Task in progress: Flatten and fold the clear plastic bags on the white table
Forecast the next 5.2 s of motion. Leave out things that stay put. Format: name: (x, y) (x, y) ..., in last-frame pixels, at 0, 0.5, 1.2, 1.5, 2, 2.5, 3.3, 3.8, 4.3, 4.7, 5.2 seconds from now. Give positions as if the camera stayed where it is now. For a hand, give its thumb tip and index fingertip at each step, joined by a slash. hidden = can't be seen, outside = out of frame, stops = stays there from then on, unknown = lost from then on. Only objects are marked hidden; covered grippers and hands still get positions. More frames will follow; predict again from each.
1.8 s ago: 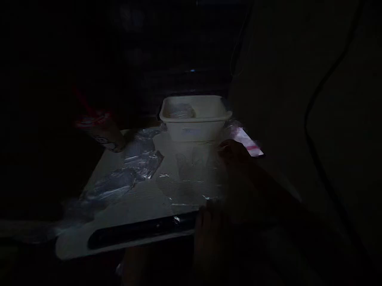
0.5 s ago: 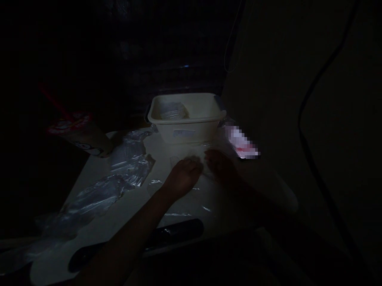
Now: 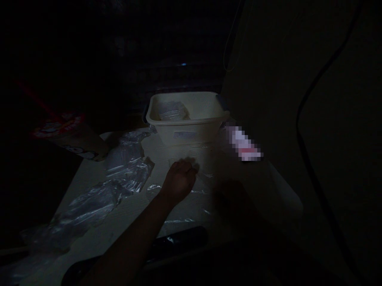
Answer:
left hand: (196, 174)/(195, 175) (194, 176)/(201, 170) (199, 173)/(200, 172) (196, 179)/(198, 181) (203, 178)/(207, 176) (201, 182)/(212, 179) (184, 169)/(191, 161) (134, 210)/(138, 200) (161, 205)/(161, 197) (162, 211)/(163, 192) (166, 213)/(168, 199)
right hand: (217, 194)/(214, 195) (219, 195)/(211, 188) (219, 192)/(212, 186) (219, 191)/(213, 184) (221, 177)/(218, 172) (213, 179)/(212, 161) (219, 192)/(217, 181) (203, 210)/(193, 198) (194, 211)/(187, 205) (163, 186)/(148, 179) (187, 185)/(186, 192)

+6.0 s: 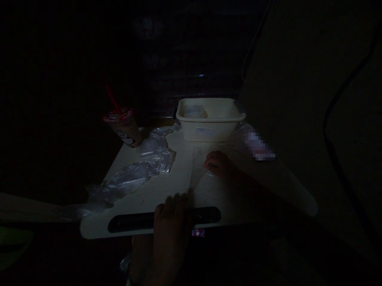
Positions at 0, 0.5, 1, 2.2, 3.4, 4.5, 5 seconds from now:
left hand: (184, 209)/(190, 194) (185, 226)/(192, 218) (187, 185)/(193, 171) (194, 188)/(197, 169) (221, 180)/(219, 168) (222, 187)/(224, 173) (230, 183)/(230, 171)
right hand: (206, 166)/(205, 168) (206, 165)/(203, 169) (218, 167)/(205, 163) (230, 176)/(228, 170) (224, 170)/(223, 172) (231, 164)/(225, 159) (230, 159)/(221, 156)

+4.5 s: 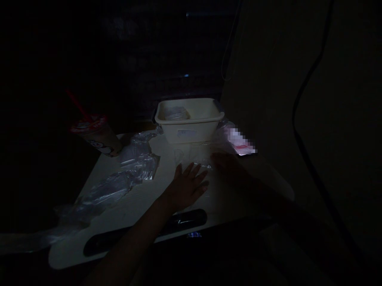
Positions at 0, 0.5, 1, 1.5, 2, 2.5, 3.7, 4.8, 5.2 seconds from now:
clear plastic bag: (200, 178) (200, 177) (201, 176) (200, 176) (202, 178) (203, 181) (206, 198) (204, 188) (204, 186)
left hand: (207, 189)/(209, 174) (214, 184)/(215, 171) (217, 183)/(217, 167) (215, 180)/(213, 166) (181, 182)/(187, 166) (187, 238)/(190, 204) (190, 220)/(197, 213) (187, 198)/(191, 201) (188, 188)/(189, 192)
right hand: (216, 164)/(210, 159) (215, 159)/(207, 156) (216, 162)/(207, 157) (217, 165)/(207, 161) (227, 191)/(213, 180) (230, 228)/(216, 223) (231, 211)/(223, 201) (231, 195)/(223, 192) (230, 189)/(224, 187)

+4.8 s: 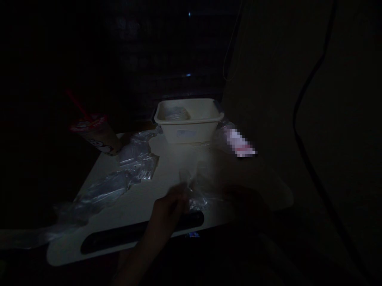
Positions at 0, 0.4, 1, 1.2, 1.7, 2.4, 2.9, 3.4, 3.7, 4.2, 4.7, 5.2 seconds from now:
clear plastic bag: (202, 189) (201, 187) (198, 190) (196, 188) (195, 187) (191, 186) (193, 187) (193, 186) (194, 186) (195, 183) (183, 158) (183, 166)
left hand: (185, 198)/(189, 202) (186, 189)/(186, 192) (180, 209)/(177, 190) (177, 213)/(180, 192) (193, 201)/(187, 182) (195, 205)/(178, 182) (188, 198)/(178, 179) (191, 201)/(179, 179) (191, 200)/(189, 180) (204, 208)/(212, 202) (169, 156)/(169, 156) (176, 162)/(177, 160)
right hand: (228, 196)/(221, 193) (227, 190)/(222, 188) (221, 188)/(217, 183) (219, 186)/(215, 179) (217, 185)/(214, 177) (194, 197)/(191, 177) (206, 182)/(201, 169) (201, 188)/(197, 172) (214, 169)/(207, 158) (217, 167)/(210, 157) (210, 142)/(192, 155) (196, 157)/(193, 158)

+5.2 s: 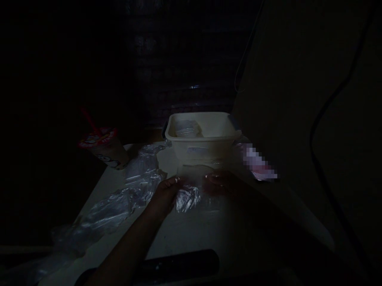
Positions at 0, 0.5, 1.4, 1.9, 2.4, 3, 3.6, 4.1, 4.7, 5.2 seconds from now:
clear plastic bag: (195, 188) (197, 186) (192, 200) (196, 201) (194, 201) (197, 200) (198, 202) (193, 182) (193, 173) (194, 175)
left hand: (187, 183)/(188, 181) (182, 185)/(184, 181) (184, 203)/(192, 185) (185, 211)/(190, 190) (188, 219)/(190, 191) (187, 216)/(190, 190) (186, 212)/(187, 186) (187, 181)/(187, 187) (186, 174)/(192, 174) (186, 174)/(191, 177)
right hand: (209, 179)/(205, 179) (214, 178)/(211, 179) (198, 203)/(192, 184) (205, 195)/(202, 177) (184, 223)/(184, 192) (207, 203)/(207, 183) (202, 185)/(203, 186) (205, 163)/(203, 159) (196, 176)/(197, 179) (197, 176)/(203, 184)

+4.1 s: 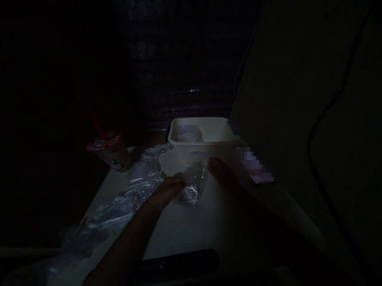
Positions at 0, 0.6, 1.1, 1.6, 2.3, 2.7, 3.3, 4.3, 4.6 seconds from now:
clear plastic bag: (195, 184) (194, 176) (195, 177) (196, 180) (195, 184) (194, 182) (195, 189) stops
left hand: (189, 184)/(188, 189) (188, 177)/(193, 177) (188, 177)/(192, 180) (188, 177)/(191, 179) (191, 179)/(190, 187) (190, 178)/(192, 181) (183, 182)/(187, 181) (191, 190)/(192, 175) (195, 194)/(196, 178)
right hand: (206, 166)/(203, 163) (197, 179)/(197, 182) (198, 178)/(204, 187) (198, 179)/(204, 187) (200, 183)/(197, 186) (196, 181)/(199, 189) (198, 176)/(194, 182) (208, 180)/(201, 170) (202, 177)/(202, 179)

